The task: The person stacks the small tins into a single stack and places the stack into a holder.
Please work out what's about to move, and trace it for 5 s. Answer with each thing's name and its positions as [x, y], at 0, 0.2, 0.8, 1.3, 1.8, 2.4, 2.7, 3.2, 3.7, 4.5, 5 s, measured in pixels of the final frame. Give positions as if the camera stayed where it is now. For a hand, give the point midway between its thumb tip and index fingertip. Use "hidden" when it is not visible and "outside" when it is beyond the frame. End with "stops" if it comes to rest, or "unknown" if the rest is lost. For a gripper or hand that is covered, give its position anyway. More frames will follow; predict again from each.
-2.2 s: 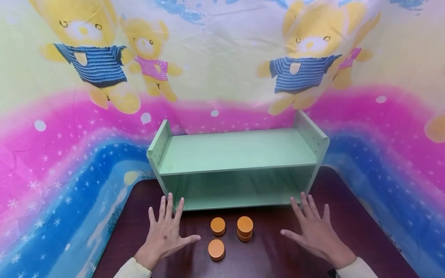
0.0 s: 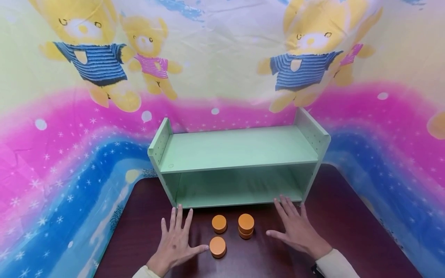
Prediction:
right hand: [273, 216] [271, 216] [269, 218] [264, 221] [259, 223] [255, 226] [254, 226] [254, 225] [252, 226] [250, 227] [249, 227]

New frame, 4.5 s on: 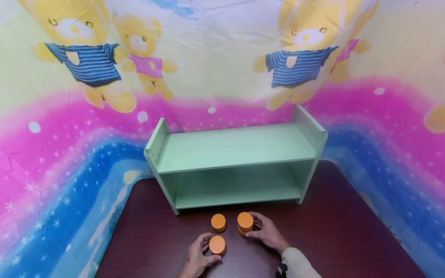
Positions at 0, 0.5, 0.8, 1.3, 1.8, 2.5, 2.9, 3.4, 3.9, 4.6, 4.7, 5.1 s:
orange round tin: [217, 246] [217, 245] [218, 245] [218, 244] [219, 239] [221, 231] [223, 225] [226, 222] [230, 218] [234, 215] [235, 215] [238, 214]
left hand: [219, 248] [219, 248] [219, 248] [220, 246] [220, 240] [221, 232] [224, 227] [227, 222] [231, 219] [235, 217] [236, 216] [239, 216]

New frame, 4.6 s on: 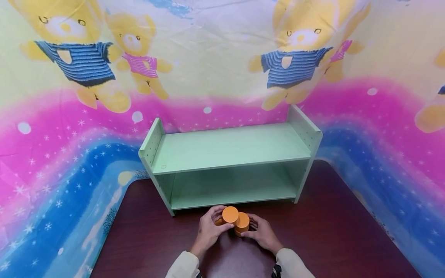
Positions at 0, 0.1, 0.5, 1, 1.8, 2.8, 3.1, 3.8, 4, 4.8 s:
orange round tin: [230, 215] [231, 216] [234, 215] [237, 214] [241, 215] stops
left hand: [231, 217] [232, 217] [235, 216] [238, 216] [241, 216] [240, 214] [238, 213] [231, 219] [229, 220] [221, 221]

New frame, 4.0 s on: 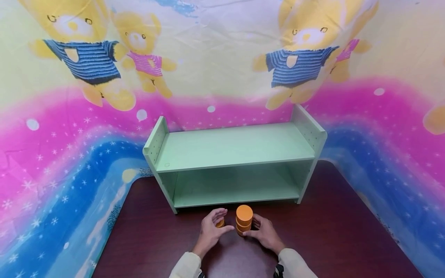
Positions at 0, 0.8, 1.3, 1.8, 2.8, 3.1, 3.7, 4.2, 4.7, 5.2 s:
orange round tin: [220, 223] [220, 223] [220, 223] [216, 221] [216, 221] [216, 221] [218, 219] [219, 217] [219, 216] [219, 213]
left hand: [232, 219] [223, 220] [220, 220] [218, 220] [218, 221] [218, 221] [220, 219] [221, 217] [221, 215] [221, 213]

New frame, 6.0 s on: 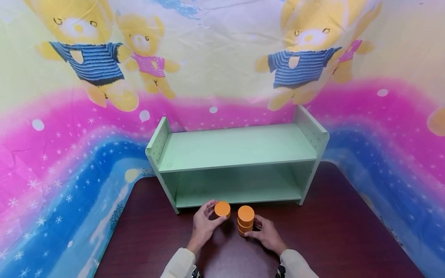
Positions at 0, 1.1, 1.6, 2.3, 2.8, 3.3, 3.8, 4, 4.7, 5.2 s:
orange round tin: [222, 210] [227, 206] [230, 206] [236, 206] [239, 206] [241, 207] [244, 206] stops
left hand: [223, 209] [228, 206] [231, 205] [237, 205] [240, 205] [243, 206] [245, 207] stops

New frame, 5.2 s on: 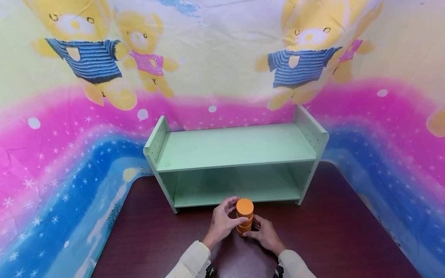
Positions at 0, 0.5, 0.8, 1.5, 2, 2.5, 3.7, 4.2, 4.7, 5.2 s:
orange round tin: [246, 219] [246, 219] [246, 219] [246, 219] [244, 218] [244, 219] [237, 208] [233, 199] [233, 185] [234, 172]
orange round tin: [245, 208] [245, 208] [245, 208] [245, 208] [244, 208] [244, 208] [237, 197] [233, 187] [232, 173] [234, 160]
orange round tin: [244, 228] [244, 228] [244, 228] [244, 228] [244, 227] [244, 227] [237, 218] [234, 211] [234, 198] [234, 188]
orange round tin: [242, 234] [242, 234] [242, 234] [242, 234] [244, 234] [244, 234] [237, 226] [234, 219] [234, 208] [234, 199]
left hand: [246, 209] [245, 218] [245, 221] [242, 227] [243, 227] [243, 228] [237, 219] [234, 212] [233, 200] [233, 191]
right hand: [246, 225] [246, 225] [246, 225] [246, 226] [246, 227] [246, 227] [239, 219] [237, 212] [236, 200] [237, 190]

